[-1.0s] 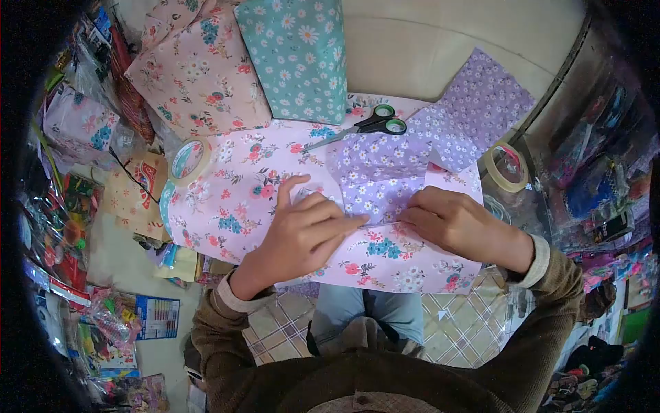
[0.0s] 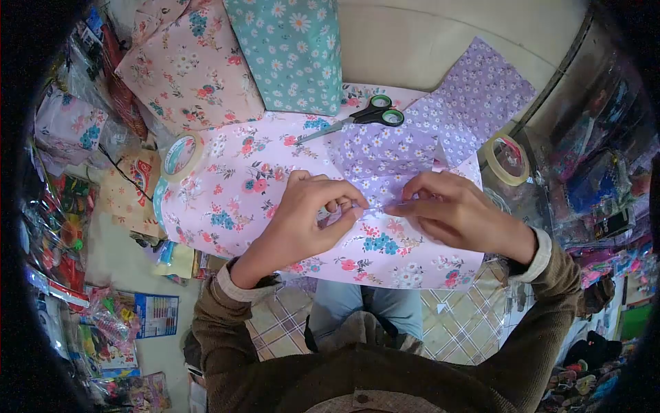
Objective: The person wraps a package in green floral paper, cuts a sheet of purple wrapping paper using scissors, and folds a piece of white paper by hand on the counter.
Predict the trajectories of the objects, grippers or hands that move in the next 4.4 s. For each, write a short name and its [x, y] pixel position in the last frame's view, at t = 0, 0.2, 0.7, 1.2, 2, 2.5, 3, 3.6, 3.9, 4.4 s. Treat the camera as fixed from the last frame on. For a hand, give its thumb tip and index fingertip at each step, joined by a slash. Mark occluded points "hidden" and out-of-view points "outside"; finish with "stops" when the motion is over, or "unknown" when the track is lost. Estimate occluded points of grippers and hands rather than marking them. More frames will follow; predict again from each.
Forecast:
purple floral paper strip with white back: [423, 136] [423, 135] [421, 133] [422, 134] [423, 133] [422, 131] [425, 133] [419, 131] [445, 140] [460, 158]
left hand: [357, 219]/[360, 207] [358, 219]/[359, 210] [356, 220]/[358, 213] [350, 225]/[361, 212] [334, 254]/[362, 221] [318, 248]/[347, 220] [335, 247]/[350, 225] [374, 243]/[358, 221] [380, 240]/[394, 218] [380, 252]/[406, 236]
right hand: [418, 223]/[400, 210] [418, 227]/[396, 213] [424, 233]/[392, 213] [424, 235]/[395, 215] [446, 251]/[429, 211] [448, 256]/[437, 213] [410, 236]/[404, 224] [395, 208]/[393, 193] [433, 208]/[415, 199] [517, 194]/[476, 177]

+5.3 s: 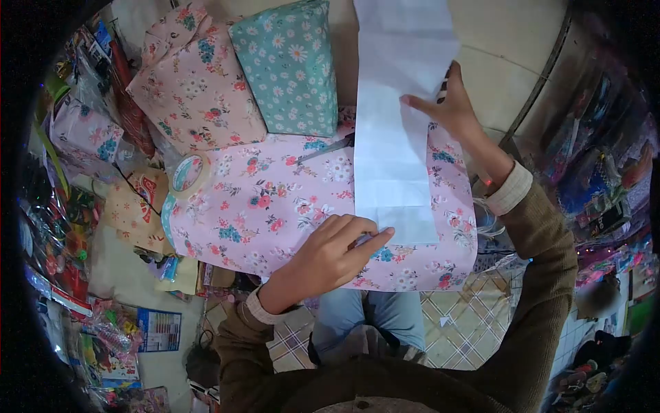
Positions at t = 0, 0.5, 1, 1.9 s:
left hand: [358, 249]/[389, 232] [362, 250]/[379, 235] [359, 251]/[378, 238] [367, 228]/[375, 207]
right hand: [403, 100]/[434, 60] [415, 203]/[419, 176] [423, 248]/[417, 234] [428, 238]/[402, 226]

